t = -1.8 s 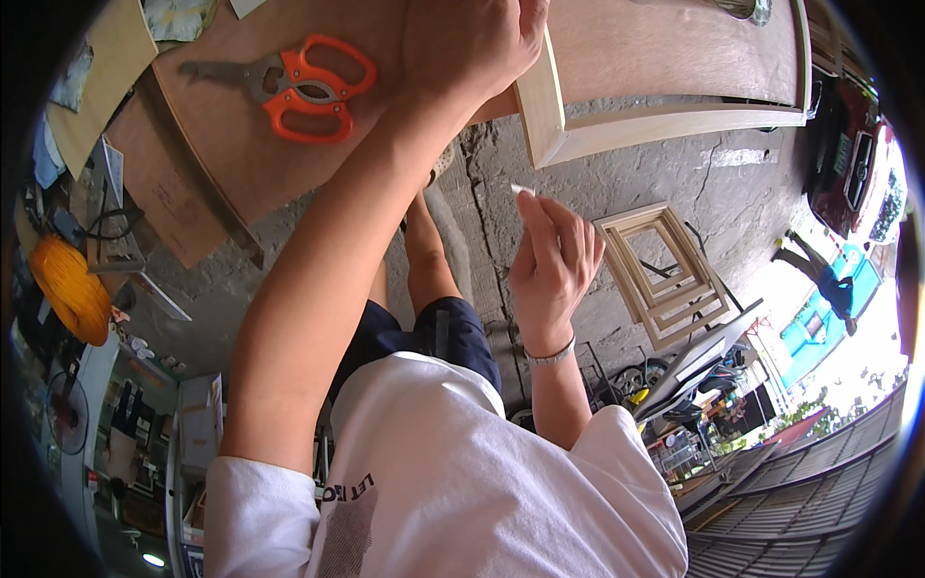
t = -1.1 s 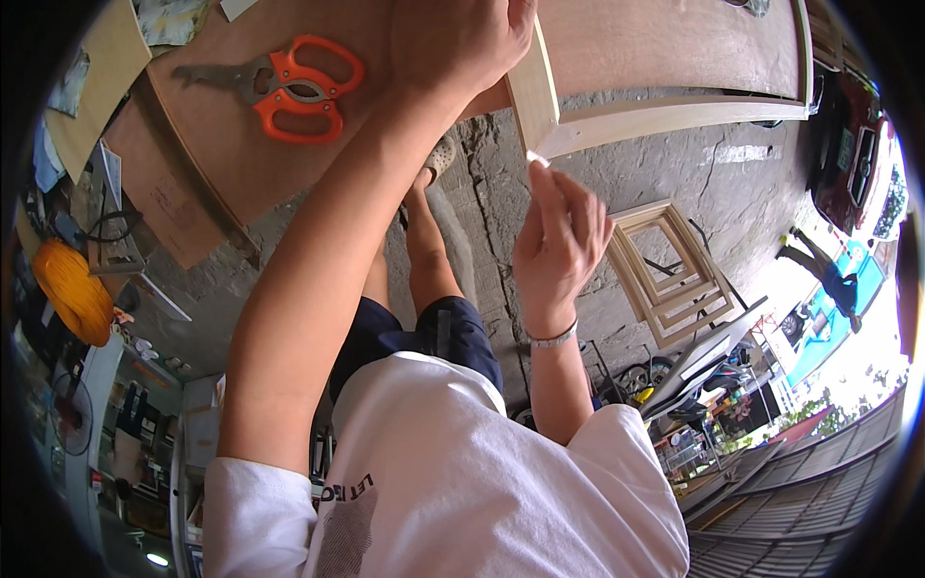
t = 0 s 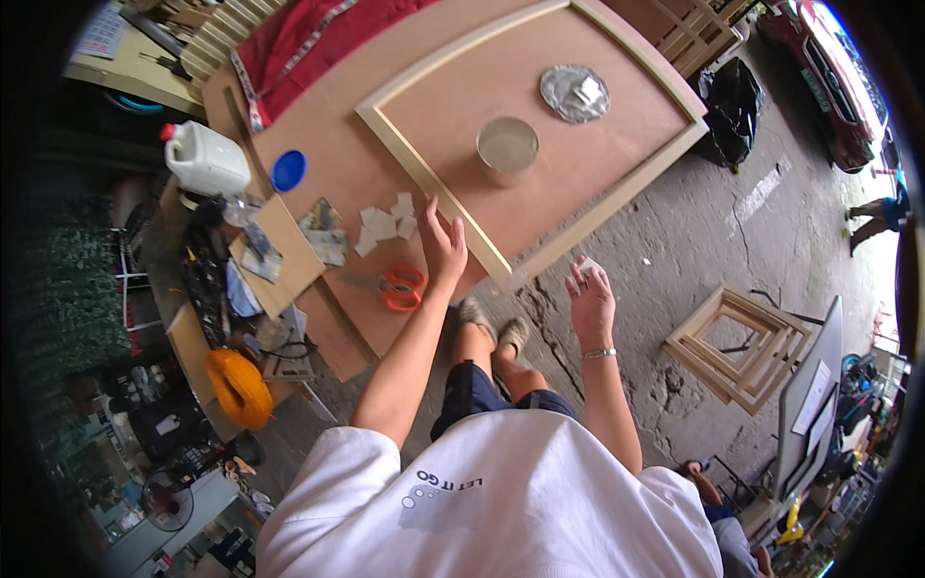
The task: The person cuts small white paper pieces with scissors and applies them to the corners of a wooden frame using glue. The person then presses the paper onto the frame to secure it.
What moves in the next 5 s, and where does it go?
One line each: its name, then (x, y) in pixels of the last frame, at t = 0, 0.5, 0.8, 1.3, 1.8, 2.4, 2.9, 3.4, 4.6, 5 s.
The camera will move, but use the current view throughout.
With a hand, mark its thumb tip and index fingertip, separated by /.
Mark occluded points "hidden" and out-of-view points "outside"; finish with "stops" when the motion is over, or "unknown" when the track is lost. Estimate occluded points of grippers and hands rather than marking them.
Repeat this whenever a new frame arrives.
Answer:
large light wooden frame: (535, 133) (536, 128) (536, 133) (561, 125) (582, 136) (596, 173) (596, 173) (596, 173) (596, 173) (597, 199)
small white card piece: (587, 264) (600, 236) (616, 226) (674, 208) (659, 113) (743, 254) (739, 263) (721, 246) (684, 279) (638, 258)
left hand: (456, 216)/(434, 194) (399, 104)/(385, 86) (404, 107)/(397, 94) (400, 179)/(400, 183) (489, 279)/(481, 275) (666, 279)/(648, 234) (702, 237)/(692, 199) (628, 303)/(599, 266) (587, 337)/(566, 307) (567, 303)/(559, 306)
right hand: (593, 271)/(590, 264) (605, 239)/(604, 237) (615, 228)/(614, 227) (677, 207)/(673, 205) (662, 112)/(653, 109) (759, 256)/(752, 250) (750, 256)/(748, 255) (728, 246)/(726, 245) (689, 280)/(687, 279) (652, 270)/(639, 256)

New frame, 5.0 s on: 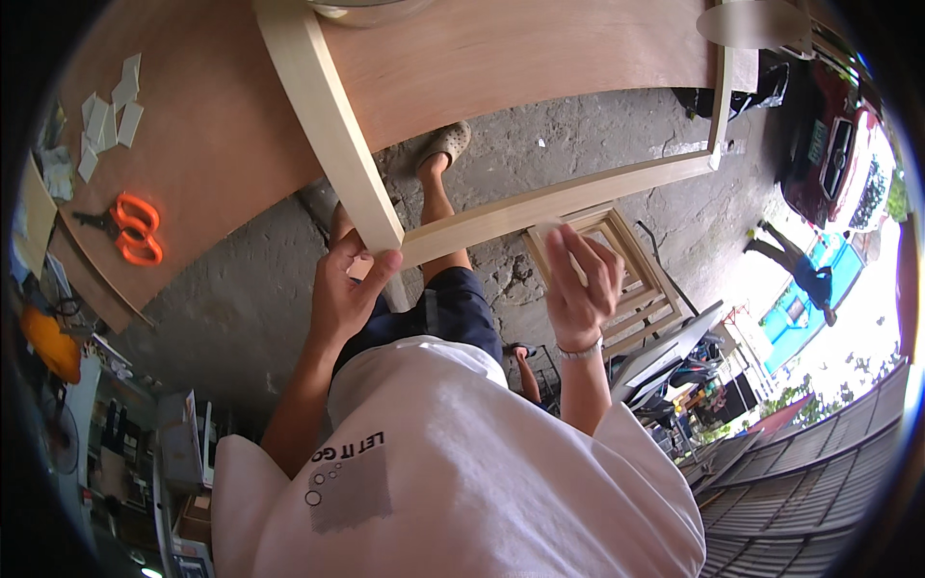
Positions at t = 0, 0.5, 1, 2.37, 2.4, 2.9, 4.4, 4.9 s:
large light wooden frame: (528, 87) (526, 95) (520, 95) (516, 100) (516, 100) outside stops
small white card piece: (549, 230) (527, 210) (527, 205) (523, 204) (523, 205) (585, 251) hidden outside
left hand: (397, 257)/(388, 241) (402, 257)/(393, 240) (403, 259)/(394, 242) (400, 257)/(392, 246) (400, 257)/(392, 246) (401, 287)/(377, 238) (247, 85)/(245, 67) (259, 83)/(256, 64)
right hand: (561, 254)/(553, 234) (541, 241)/(528, 216) (551, 235)/(534, 206) (544, 236)/(529, 208) (544, 237)/(529, 209) (584, 263)/(587, 247) outside outside

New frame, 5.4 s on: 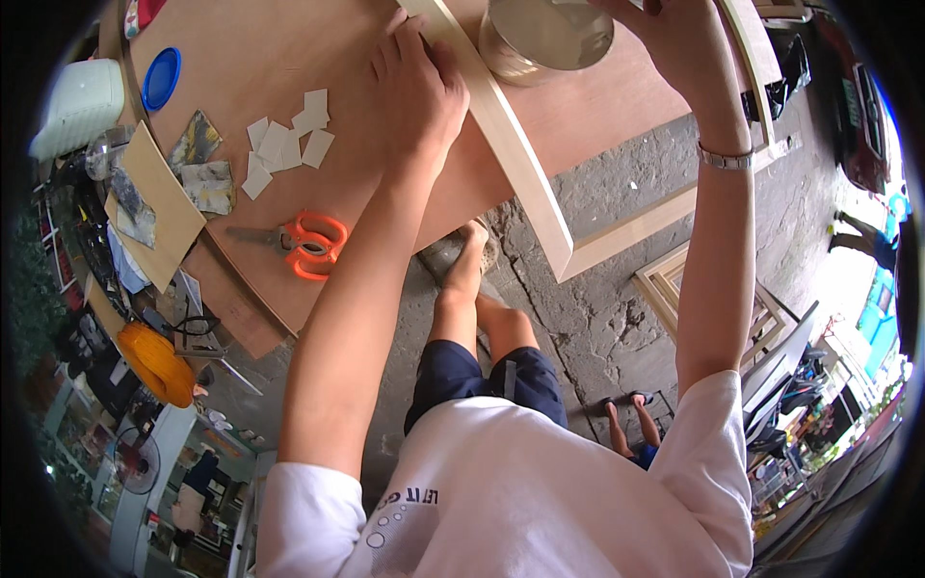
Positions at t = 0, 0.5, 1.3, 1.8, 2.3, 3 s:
large light wooden frame: (607, 87) (629, 152) (637, 195) (633, 189) (627, 185) (625, 186)
small white card piece: (575, 3) (673, 115) (573, 256) (584, 269) (576, 289) (575, 258)
left hand: (438, 46)/(423, 24) (438, 40)/(423, 22) (447, 28)/(426, 25) (458, 29)/(438, 27) (445, 27)/(427, 21) (441, 34)/(425, 33)
right hand: (591, 3)/outside (690, 122)/(675, 91) (579, 290)/(574, 274) (595, 278)/(595, 274) (588, 295)/(588, 292) (579, 288)/(574, 267)

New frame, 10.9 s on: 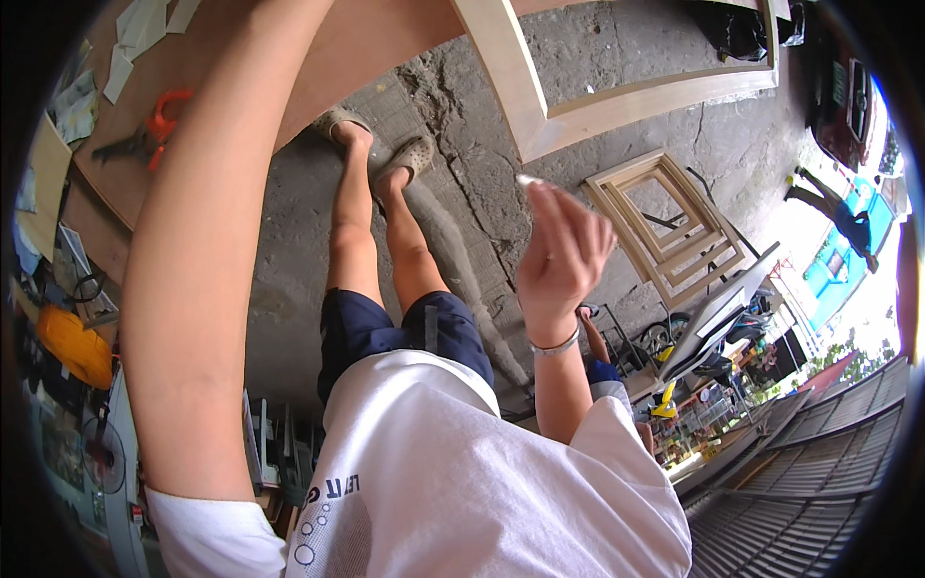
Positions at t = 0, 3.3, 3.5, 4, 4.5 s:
small white card piece: (528, 181) (539, 129) (530, 157) (557, 120) (517, 203)
right hand: (547, 213)/(536, 186) (556, 166)/(540, 134) (548, 196)/(531, 163) (575, 156)/(566, 127) (538, 228)/(530, 206)

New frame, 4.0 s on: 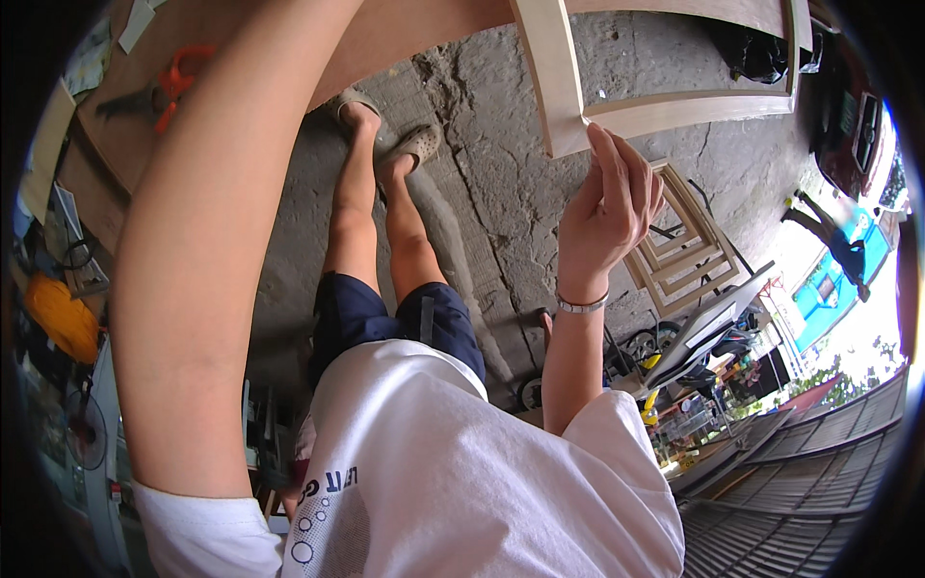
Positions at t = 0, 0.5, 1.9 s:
large light wooden frame: hidden (671, 52) outside
small white card piece: (587, 121) (536, 197) (541, 148)
right hand: (600, 158)/(596, 129) (553, 225)/(550, 202) (536, 198)/(550, 155)

